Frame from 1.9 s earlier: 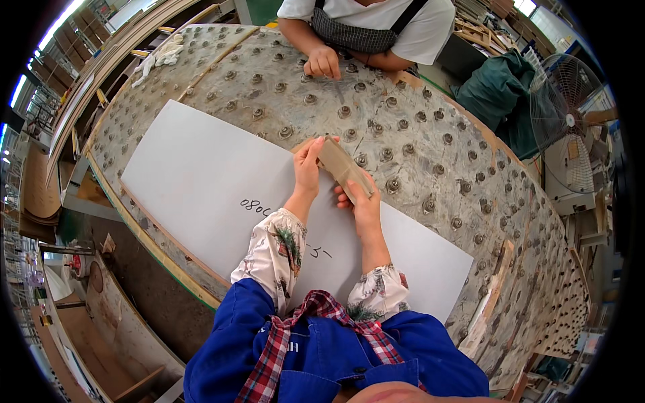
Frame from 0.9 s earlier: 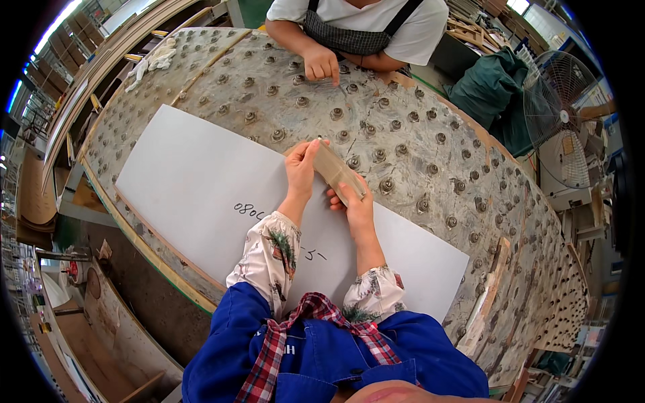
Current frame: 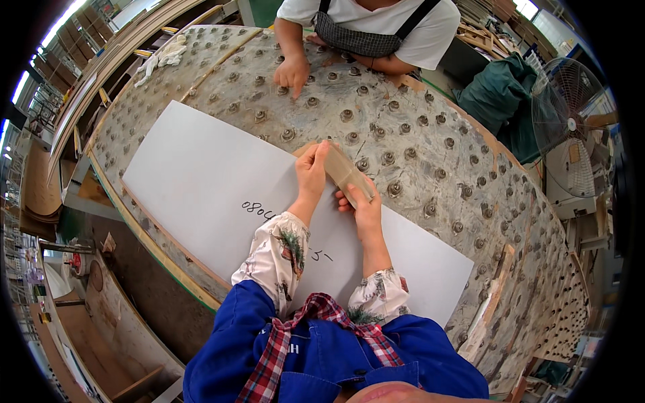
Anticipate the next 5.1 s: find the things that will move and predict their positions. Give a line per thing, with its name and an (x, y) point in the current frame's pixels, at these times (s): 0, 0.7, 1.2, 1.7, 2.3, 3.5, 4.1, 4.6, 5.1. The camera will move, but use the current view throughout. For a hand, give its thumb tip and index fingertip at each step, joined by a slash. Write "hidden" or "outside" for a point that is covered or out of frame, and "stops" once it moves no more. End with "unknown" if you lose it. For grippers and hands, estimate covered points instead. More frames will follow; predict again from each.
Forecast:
bundle of beige veneer strips: (346, 172) (346, 171) (355, 169) (346, 173) (340, 174) (351, 171) (363, 169) stops
left hand: (323, 144)/(334, 147) (328, 146)/(331, 151) (341, 142)/(334, 136) (347, 159)/(345, 148) (345, 160)/(340, 154) (358, 176)/(360, 158) (366, 182)/(367, 171) (365, 178)/(366, 169) (365, 176)/(368, 172)
right hand: (351, 184)/(352, 172) (349, 183)/(350, 176) (357, 180)/(356, 172) (354, 189)/(354, 176) (347, 186)/(344, 183) (343, 193)/(360, 179) stops

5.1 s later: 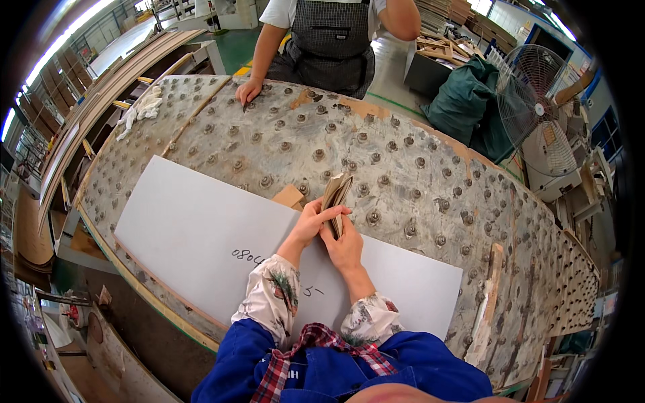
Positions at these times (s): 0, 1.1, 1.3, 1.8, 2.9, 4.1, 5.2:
left hand: (339, 208)/(342, 204) (329, 197)/(336, 192) (320, 190)/(333, 187) (314, 188)/(331, 187) (331, 205)/(329, 190) (338, 213)/(332, 191) (336, 212)/(332, 192)
right hand: (323, 225)/(332, 215) (321, 225)/(330, 213) (322, 223)/(329, 215) (326, 221)/(329, 213) (338, 217)/(334, 216) (348, 214)/(343, 210) (336, 218)/(344, 210)

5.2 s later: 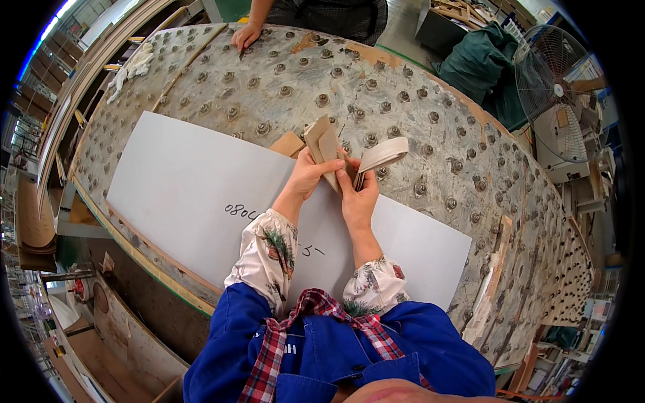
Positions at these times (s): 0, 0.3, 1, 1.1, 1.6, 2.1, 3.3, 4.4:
left hand: (340, 164)/(336, 141) (339, 162)/(337, 146) (339, 158)/(336, 149) (339, 158)/(336, 149) (338, 159)/(337, 150) (337, 159)/(335, 149) (332, 151)/(325, 141) (333, 151)/(327, 139)

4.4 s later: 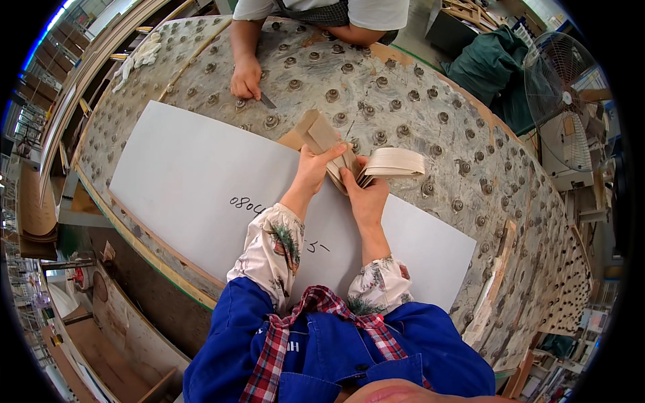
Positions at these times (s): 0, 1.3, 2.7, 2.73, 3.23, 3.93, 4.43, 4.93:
bundle of beige veneer strips: (351, 161) (354, 163) (354, 160) (353, 161) (351, 158) (394, 150) (418, 171) (411, 161)
short beige veneer piece: hidden hidden (330, 215) (330, 215) (330, 215) (330, 215) (334, 203) (338, 191)
left hand: (342, 147)/(336, 135) (351, 154)/(347, 141) (329, 147)/(336, 127) (327, 146)/(334, 127) (327, 146)/(332, 123) (322, 134)/(342, 130) (349, 218)/(358, 197) (349, 170)/(354, 151)
right hand: (345, 171)/(354, 164) (354, 169)/(355, 173) (350, 165)/(352, 157) (349, 166)/(352, 157) (335, 174)/(347, 153) (360, 173)/(373, 149) (403, 172)/(404, 155) (380, 174)/(388, 154)

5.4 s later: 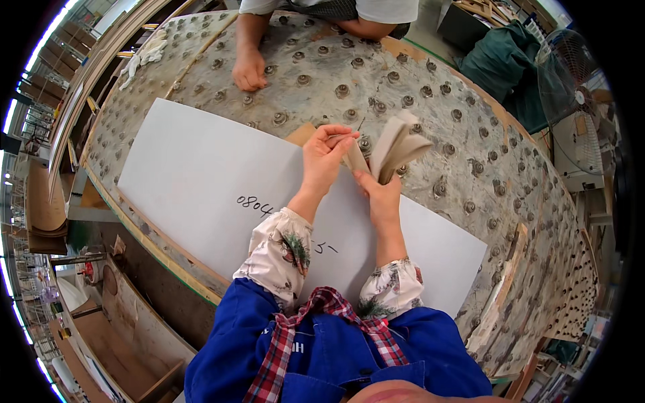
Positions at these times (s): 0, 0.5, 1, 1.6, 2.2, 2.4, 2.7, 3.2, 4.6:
bundle of beige veneer strips: (394, 149) (402, 157) (407, 158) (405, 157) (403, 158) (397, 153) (399, 156) stops
short beige veneer piece: (354, 157) (364, 166) (362, 162) (360, 162) (367, 157) (361, 158) (362, 162) (364, 174) (359, 175)
left hand: (350, 141)/(346, 129) (356, 155)/(358, 134) (353, 148)/(348, 132) (351, 145)/(344, 122) (361, 158)/(363, 138) (358, 155)/(362, 140) (361, 161)/(366, 148) (370, 172)/(374, 160) (369, 166)/(371, 157)
right hand: (360, 169)/(368, 164) (381, 162)/(377, 159) (381, 164)/(382, 157) (379, 166)/(382, 156) (376, 168)/(375, 159) (367, 169)/(366, 160) (372, 168)/(371, 158) (385, 160)/(379, 152) (378, 163)/(379, 153)

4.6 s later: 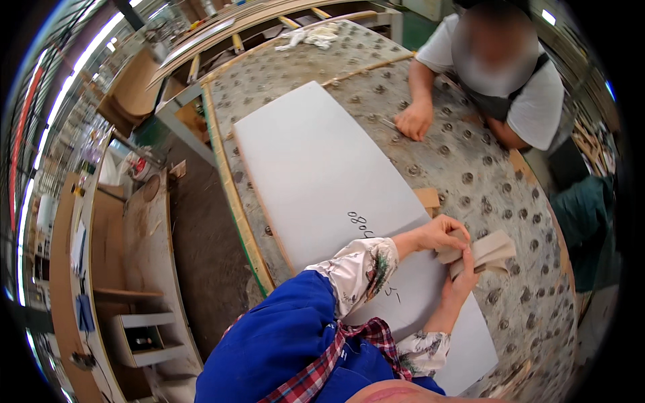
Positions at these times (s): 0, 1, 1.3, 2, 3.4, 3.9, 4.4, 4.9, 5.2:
short beige veneer piece: (451, 251) (450, 254) (450, 258) (452, 249) (447, 268) (446, 267) (449, 268) (454, 265) (456, 244)
left hand: (461, 248)/(466, 242) (453, 249)/(457, 247) (452, 250)/(456, 249) (454, 243)/(460, 240) (457, 256)/(459, 248) (450, 256)/(450, 245) (444, 265)/(447, 251) (448, 259)/(457, 250) (452, 242)/(460, 229)

